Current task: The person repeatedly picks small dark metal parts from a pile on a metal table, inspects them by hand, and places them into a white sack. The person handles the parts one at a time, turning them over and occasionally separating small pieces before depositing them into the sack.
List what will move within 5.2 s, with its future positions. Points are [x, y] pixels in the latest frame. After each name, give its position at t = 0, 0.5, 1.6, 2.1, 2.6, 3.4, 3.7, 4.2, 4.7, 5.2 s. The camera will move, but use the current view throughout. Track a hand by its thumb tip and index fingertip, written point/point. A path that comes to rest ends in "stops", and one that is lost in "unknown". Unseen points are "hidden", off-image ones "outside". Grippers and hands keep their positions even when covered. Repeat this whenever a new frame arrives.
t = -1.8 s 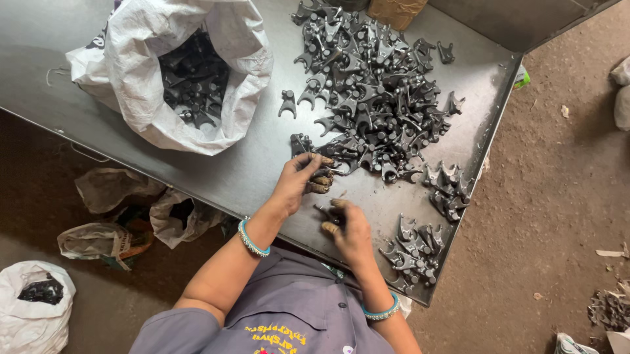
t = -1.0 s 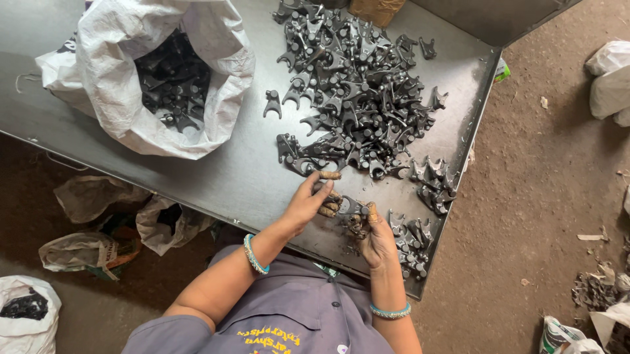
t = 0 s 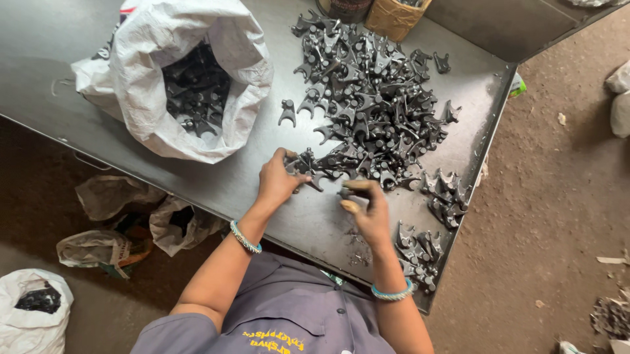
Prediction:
dark metal shift fork: [292, 174] [326, 193] [338, 226] [293, 181] hidden hidden hidden hidden hidden hidden
dark metal shift fork: [349, 193] [370, 207] [363, 214] [300, 169] hidden hidden hidden hidden hidden hidden
dark metal shift fork: [311, 177] [342, 192] [338, 192] [342, 199] hidden hidden [350, 224] [358, 212] [360, 208] [325, 205]
left hand: [309, 179]/[294, 161] [347, 204]/[334, 184] [354, 202]/[357, 213] [285, 134]/[305, 157] [224, 83]/[244, 74] [342, 177]/[331, 148] [342, 173]/[334, 142] [355, 228]/[348, 208] [352, 201]/[349, 204] [322, 169]/[342, 187]
right hand: [339, 203]/[350, 185] [380, 215]/[387, 201] [384, 215]/[372, 214] [334, 210]/[344, 193] [329, 200]/[320, 188] [340, 212]/[344, 196] [344, 224]/[350, 214] [373, 221]/[383, 206] [374, 213]/[373, 205] [353, 209]/[360, 198]

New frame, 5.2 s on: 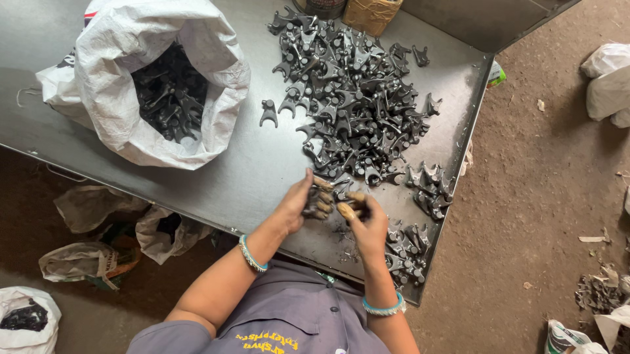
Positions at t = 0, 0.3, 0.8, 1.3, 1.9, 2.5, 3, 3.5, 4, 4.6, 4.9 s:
dark metal shift fork: [313, 204] [302, 187] [307, 196] [309, 207] [309, 186] [323, 209] [327, 210] [167, 92] hidden hidden hidden
dark metal shift fork: [344, 196] [337, 206] [354, 205] [316, 200] [312, 185] [326, 207] [330, 208] [172, 90] hidden hidden hidden
dark metal shift fork: [339, 183] [339, 183] [339, 183] [339, 183] [357, 202] [363, 203] [352, 197] [420, 243] hidden hidden hidden
dark metal shift fork: hidden hidden hidden hidden hidden hidden hidden hidden [324, 167] [340, 215] [351, 214]
left hand: [308, 168]/[329, 185] [298, 153]/[315, 169] [307, 165]/[321, 182] [314, 171]/[325, 185] [325, 172]/[318, 149] [339, 190]/[341, 183] [340, 189]/[343, 188] [139, 91]/[182, 74] [323, 142]/[311, 114] [323, 183]/[323, 168] [338, 215]/[340, 200]
right hand: [341, 206]/[348, 194] [324, 210]/[341, 199] [367, 210]/[365, 203] [340, 193]/[342, 183] [356, 212]/[368, 202] [379, 200]/[369, 195] [370, 204]/[362, 194] [417, 244]/[422, 237] [322, 177]/[334, 155] [337, 224]/[352, 213] [356, 219]/[358, 207]

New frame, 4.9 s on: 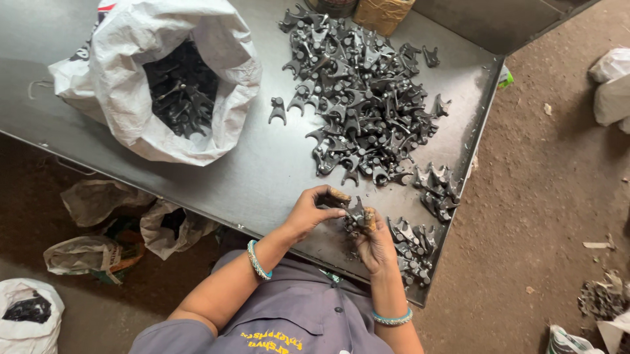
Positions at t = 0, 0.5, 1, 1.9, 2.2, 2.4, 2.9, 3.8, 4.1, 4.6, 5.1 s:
dark metal shift fork: [356, 213] [355, 214] [323, 70] hidden hidden hidden hidden hidden hidden hidden hidden
dark metal shift fork: hidden hidden hidden [355, 222] [352, 218] [365, 219] [364, 213] [349, 214] [313, 202] [323, 202] [327, 206]
dark metal shift fork: hidden hidden hidden [338, 207] [338, 207] [343, 207] [342, 189] [344, 184] [342, 188] [367, 208] [331, 201]
left hand: [343, 214]/[345, 200] [346, 211]/[346, 204] [321, 56]/[317, 52] [327, 175]/[327, 163] [329, 208]/[337, 188] [333, 219]/[347, 199] [345, 200]/[346, 187] [337, 188]/[343, 197] [315, 169]/[324, 182] [328, 180]/[332, 185] [336, 181]/[340, 189]
right hand: [361, 219]/[363, 207] [366, 217]/[366, 209] [336, 178]/[358, 149] [337, 228]/[359, 201] [334, 225]/[355, 200] [349, 222]/[369, 203] [372, 220]/[382, 202] [359, 210]/[354, 202] [345, 199]/[345, 175] [375, 209]/[376, 199] [362, 187]/[372, 164]

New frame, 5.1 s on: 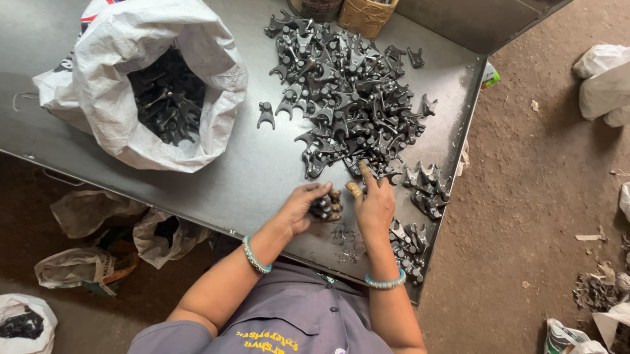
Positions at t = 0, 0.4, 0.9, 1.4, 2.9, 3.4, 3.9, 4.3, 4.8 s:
dark metal shift fork: [320, 208] [300, 197] [313, 210] [324, 218] hidden hidden hidden hidden hidden
dark metal shift fork: [324, 204] [304, 193] [316, 207] [328, 213] hidden hidden hidden hidden hidden
dark metal shift fork: hidden [352, 219] [360, 219] [340, 213] hidden hidden hidden hidden hidden
dark metal shift fork: hidden hidden hidden hidden [361, 210] [351, 216] [347, 216] [308, 213] [306, 206]
dark metal shift fork: hidden hidden hidden hidden hidden [335, 183] [335, 183] [335, 183] [341, 209]
left hand: [328, 183]/[332, 191] [306, 175]/[312, 179] [322, 190]/[325, 195] [326, 188]/[338, 201] [323, 187]/[323, 154] [342, 222]/[341, 202] [337, 208]/[336, 205] [312, 185]/[320, 195] [324, 187]/[320, 180]
right hand: [354, 188]/[364, 165] [340, 221]/[357, 213] [373, 214]/[372, 212] [360, 199]/[358, 199] [349, 214]/[357, 203] [366, 222]/[370, 205] [358, 218]/[357, 207] [334, 210]/[345, 192] [335, 216]/[353, 207]

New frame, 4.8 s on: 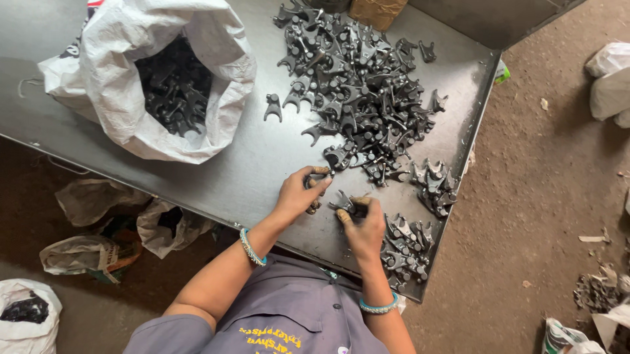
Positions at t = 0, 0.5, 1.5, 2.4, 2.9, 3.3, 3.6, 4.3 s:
dark metal shift fork: [310, 201] [326, 219] [332, 221] [320, 209] [318, 206] [324, 217] [311, 205] [310, 202]
dark metal shift fork: [345, 205] [370, 211] [371, 220] [408, 223] [382, 215] [361, 209] [315, 199] [315, 197]
dark metal shift fork: [318, 177] [341, 200] [349, 204] [347, 203] [347, 203] [347, 203] [346, 205] [369, 214]
left hand: [329, 182]/[325, 174] [348, 202]/[347, 199] [349, 204]/[345, 212] [337, 194]/[330, 198] [331, 188]/[331, 197] [331, 187]/[338, 204] [314, 172]/[324, 187] [316, 175]/[322, 187]
right hand: [339, 211]/[358, 202] [377, 214]/[375, 207] [361, 230]/[388, 208] [399, 225]/[422, 215] [393, 217]/[388, 215] [370, 212]/[370, 209] [347, 214]/[351, 196] [384, 217]/[376, 209]

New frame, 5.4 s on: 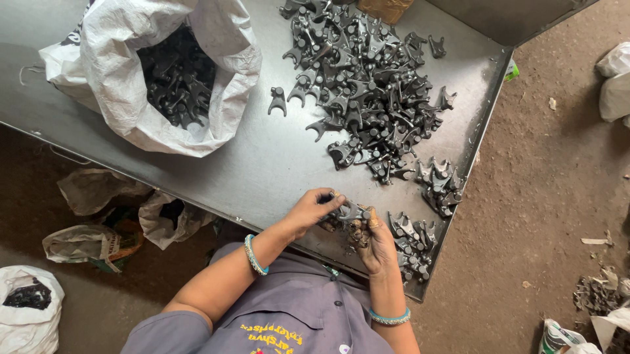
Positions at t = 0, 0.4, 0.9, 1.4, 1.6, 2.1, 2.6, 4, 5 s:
dark metal shift fork: [329, 216] [328, 219] [315, 197] [277, 157] [198, 98] hidden hidden hidden hidden
dark metal shift fork: [330, 210] [331, 216] [319, 194] [281, 153] [202, 94] hidden hidden hidden hidden
dark metal shift fork: [351, 213] [347, 215] [335, 186] [289, 135] [192, 79] hidden hidden hidden hidden
dark metal shift fork: [340, 154] [340, 154] [340, 154] [340, 154] [340, 154] [337, 157] [360, 205] [353, 220] [335, 212]
dark metal shift fork: [278, 100] [278, 100] [278, 100] [278, 100] [278, 100] [290, 110] [299, 118] [325, 175] [325, 219]
left hand: [342, 198]/[343, 207] [342, 206]/[339, 210] [324, 184]/[324, 188] [275, 131]/[280, 135] [171, 77]/[186, 66] [306, 114]/[312, 82] [303, 147]/[316, 123] [326, 185]/[324, 168] [334, 184]/[345, 198]
right hand: [373, 212]/[360, 210] [369, 204]/[358, 199] [372, 197]/[365, 191] [370, 196]/[363, 192] [360, 182]/[358, 175] [347, 177]/[338, 156] [349, 214]/[368, 198] [343, 228]/[359, 207] [348, 209]/[350, 197]

